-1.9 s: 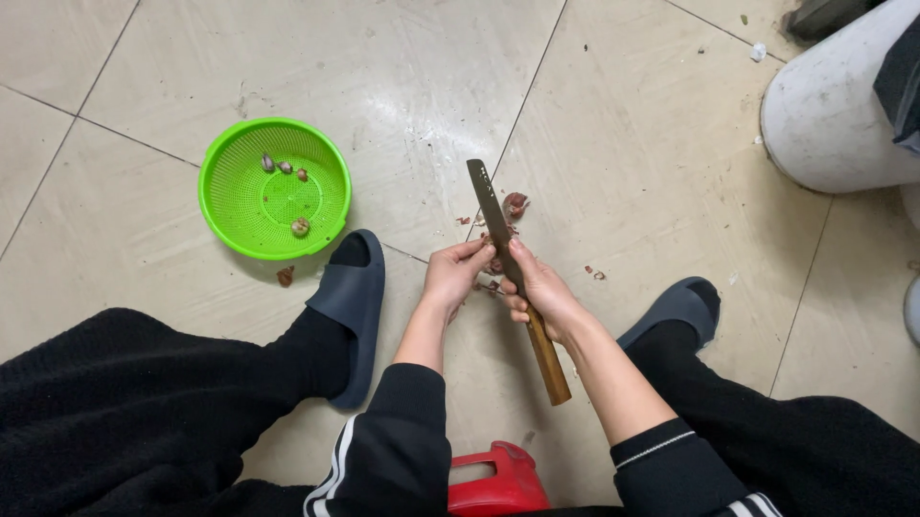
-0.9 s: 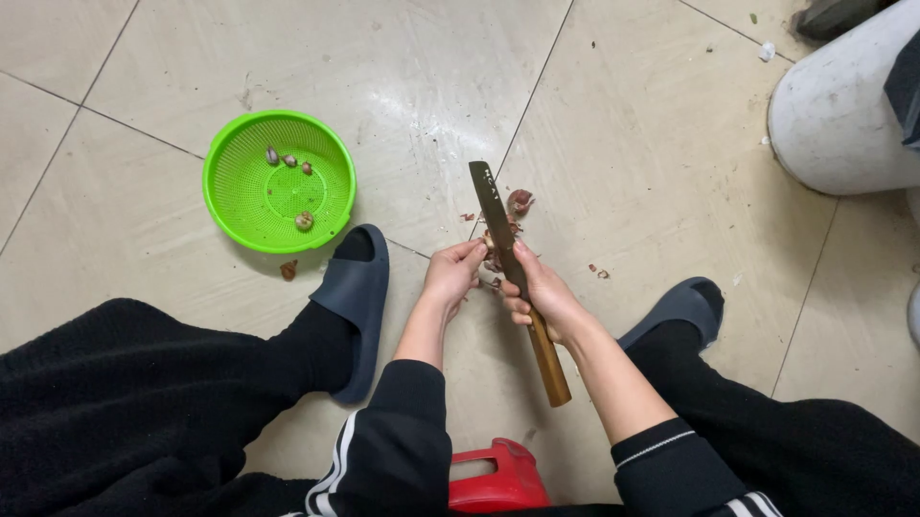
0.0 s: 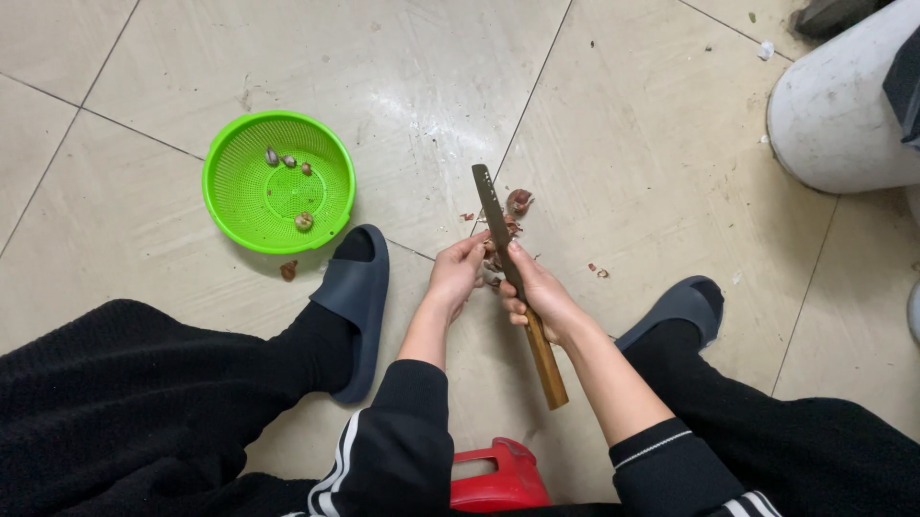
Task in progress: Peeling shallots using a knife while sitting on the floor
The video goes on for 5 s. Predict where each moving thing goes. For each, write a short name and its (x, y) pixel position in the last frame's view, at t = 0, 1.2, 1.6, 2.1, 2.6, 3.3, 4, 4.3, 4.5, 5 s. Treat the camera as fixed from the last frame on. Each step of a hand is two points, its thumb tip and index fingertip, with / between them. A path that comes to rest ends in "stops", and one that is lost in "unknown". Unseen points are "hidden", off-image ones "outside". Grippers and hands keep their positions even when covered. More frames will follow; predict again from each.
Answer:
knife with wooden handle: (517, 279) (515, 278) (514, 279) (517, 276) (517, 280) (520, 277) (526, 282) (538, 284) (549, 278) (579, 275)
small brownish shallot: (487, 241) (485, 243) (487, 243) (497, 247) (491, 255) (482, 253) (461, 223) (338, 207) (252, 196) (252, 196)
left hand: (481, 245)/(488, 231) (489, 250)/(488, 238) (489, 246)/(487, 241) (498, 253)/(496, 246) (490, 260)/(491, 253) (474, 253)/(481, 236) (458, 224)/(458, 208) (275, 167)/(293, 168) (355, 151)/(315, 156) (530, 206)/(522, 190)
right hand: (512, 239)/(502, 256) (511, 241)/(503, 258) (508, 241)/(499, 250) (514, 241)/(507, 250) (516, 236)/(508, 254) (517, 235)/(507, 266) (523, 239)/(513, 270) (536, 236)/(526, 269) (555, 231)/(541, 263) (601, 230)/(573, 250)

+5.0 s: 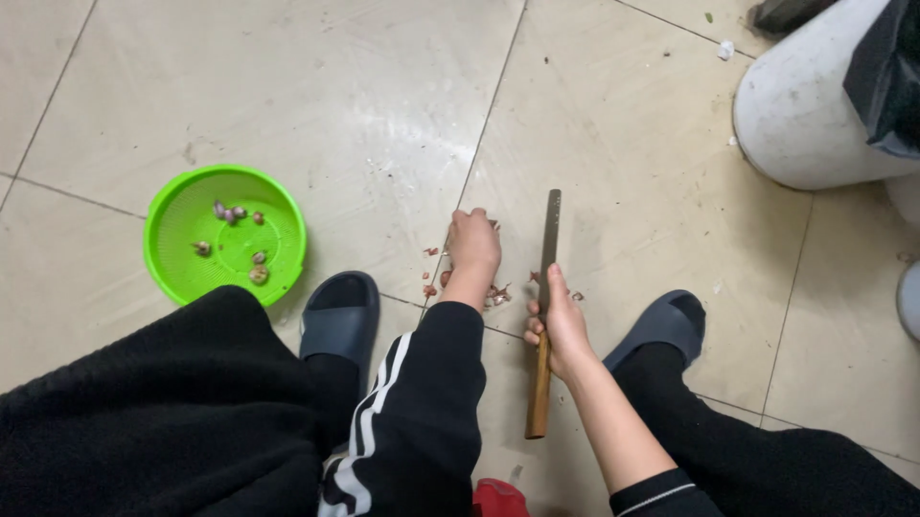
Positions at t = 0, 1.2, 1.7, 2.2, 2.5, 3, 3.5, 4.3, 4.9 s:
knife with wooden handle: (545, 306) (509, 307) (498, 319) (538, 331) (521, 310) (495, 314) (496, 319) stops
slender purple shallot: hidden (467, 270) (469, 288) (436, 285) (466, 285) (468, 281) (469, 282) (466, 287) (472, 291)
left hand: (492, 233)/(482, 217) (484, 281)/(469, 252) (479, 286)/(459, 267) (442, 291)/(428, 273) (452, 260)/(480, 273) (477, 279)/(472, 269) (469, 281)/(468, 276) (465, 293)/(465, 288) (480, 295)/(476, 287)
right hand: (559, 259)/(536, 279) (509, 269)/(497, 274) (498, 273)/(484, 292) (552, 277)/(519, 301) (544, 257)/(501, 286) (491, 279)/(478, 284) (499, 273)/(487, 303) (494, 284)/(479, 305) (484, 289)/(481, 299)

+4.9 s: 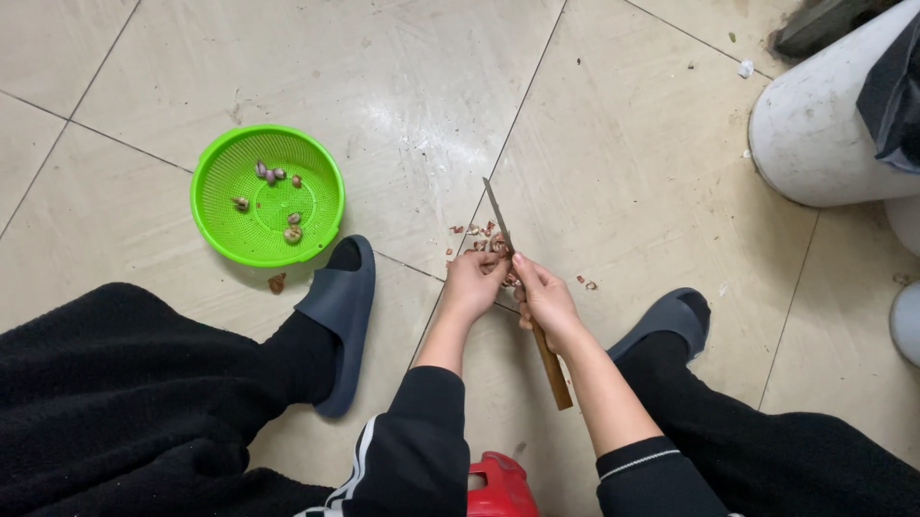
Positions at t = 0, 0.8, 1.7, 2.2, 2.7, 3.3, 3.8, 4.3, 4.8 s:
left hand: (508, 265)/(503, 259) (495, 266)/(480, 252) (492, 262)/(498, 253) (490, 261)/(491, 260) (486, 257)/(486, 253) (483, 253)/(483, 247) (493, 260)/(489, 249) stops
right hand: (517, 253)/(510, 266) (533, 248)/(520, 269) (534, 256)/(524, 275) (520, 253)/(508, 283) (524, 247)/(508, 280) (528, 237)/(518, 295) (513, 248)/(502, 274) (516, 247)/(506, 251) (516, 254)/(506, 272)

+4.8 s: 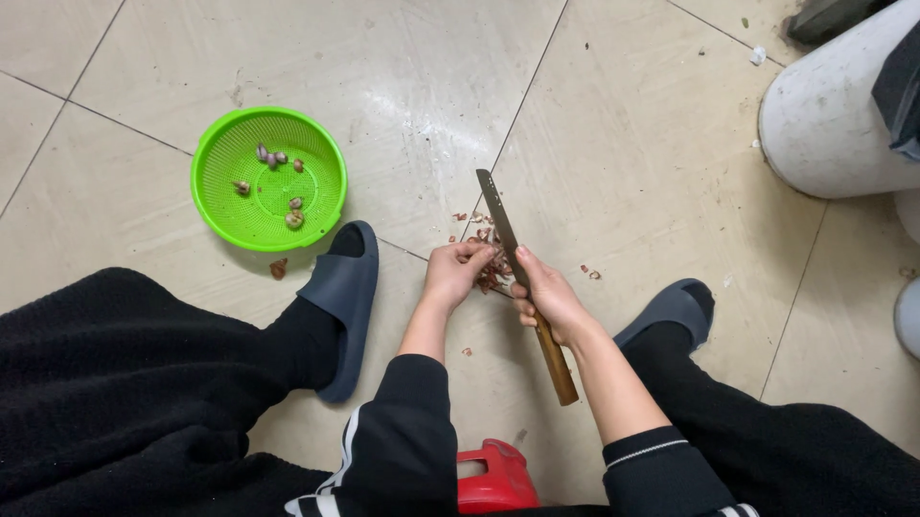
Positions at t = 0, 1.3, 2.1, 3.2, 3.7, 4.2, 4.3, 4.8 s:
slender purple shallot: (494, 251) (494, 250) (490, 247) (475, 223) (267, 179) stops
round reddish-brown shallot: hidden hidden hidden hidden hidden hidden (474, 245) (491, 234)
left hand: (494, 254)/(490, 247) (492, 256)/(490, 247) (491, 256)/(490, 251) (471, 220)/(487, 237) (288, 182)/(322, 165) (483, 240)/(476, 239) (471, 256)/(470, 235) (490, 238)/(486, 226)
right hand: (520, 245)/(509, 263) (525, 236)/(508, 267) (518, 240)/(504, 268) (533, 239)/(522, 265) (532, 242)/(523, 277) (535, 235)/(522, 273) (534, 235)/(523, 273) (509, 243)/(502, 236)

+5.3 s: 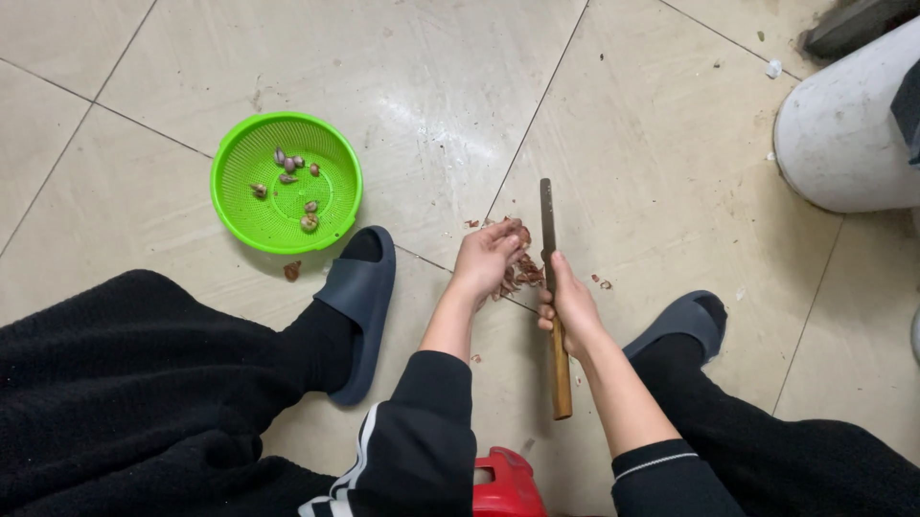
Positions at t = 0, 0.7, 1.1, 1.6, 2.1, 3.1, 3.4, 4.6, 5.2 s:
knife with wooden handle: (553, 293) (537, 283) (533, 290) (537, 294) (537, 299) (529, 292) (542, 289) (538, 299) (528, 296)
round reddish-brown shallot: (517, 236) (513, 241) (508, 258) (506, 261) (511, 251) (501, 255) (501, 249) (502, 260) (497, 261)
left hand: (515, 237)/(513, 220) (517, 242)/(514, 235) (508, 251)/(512, 254) (492, 253)/(492, 245) (501, 243)/(500, 240) (504, 252)/(492, 243) (505, 253)/(489, 243) (500, 261)/(496, 249) (498, 268)/(492, 249)
right hand: (559, 250)/(543, 264) (528, 248)/(521, 247) (535, 245)/(521, 271) (539, 249)/(522, 280) (540, 254)/(526, 282) (526, 250)/(516, 267) (546, 247)/(526, 270) (537, 256)/(525, 278) (522, 257)/(512, 261)

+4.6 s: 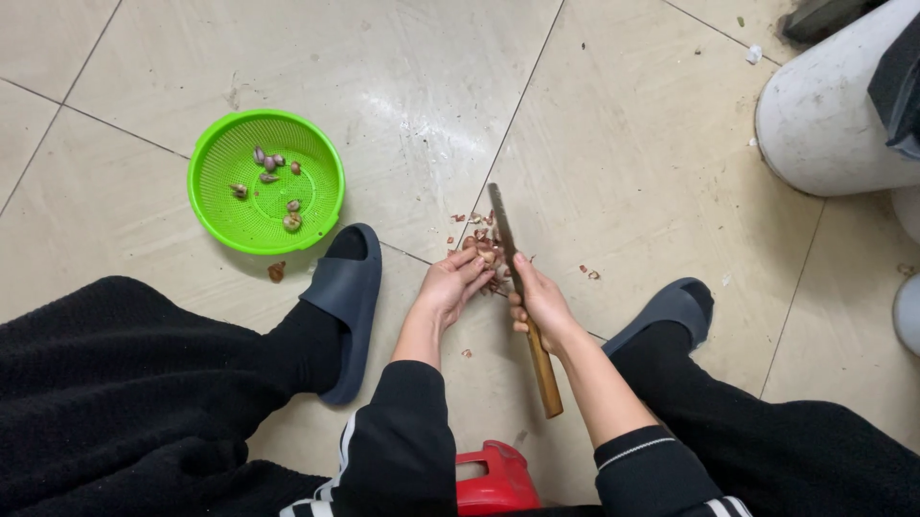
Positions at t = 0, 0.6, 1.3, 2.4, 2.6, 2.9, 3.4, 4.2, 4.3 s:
knife with wooden handle: (522, 294) (512, 292) (520, 291) (510, 290) (502, 289) (501, 292) (499, 292) (506, 284) (505, 284)
left hand: (484, 258)/(480, 246) (482, 264)/(476, 246) (474, 265)/(468, 245) (479, 252)/(462, 239) (473, 243)/(465, 240) (472, 246)/(472, 244) (466, 248)/(472, 248) stops
right hand: (519, 252)/(509, 274) (504, 253)/(496, 258) (521, 243)/(506, 272) (500, 251)/(496, 263) (486, 264)/(494, 240) (484, 269)/(492, 240) (483, 271)/(487, 241) (499, 257)/(494, 244) (500, 256)/(492, 245)

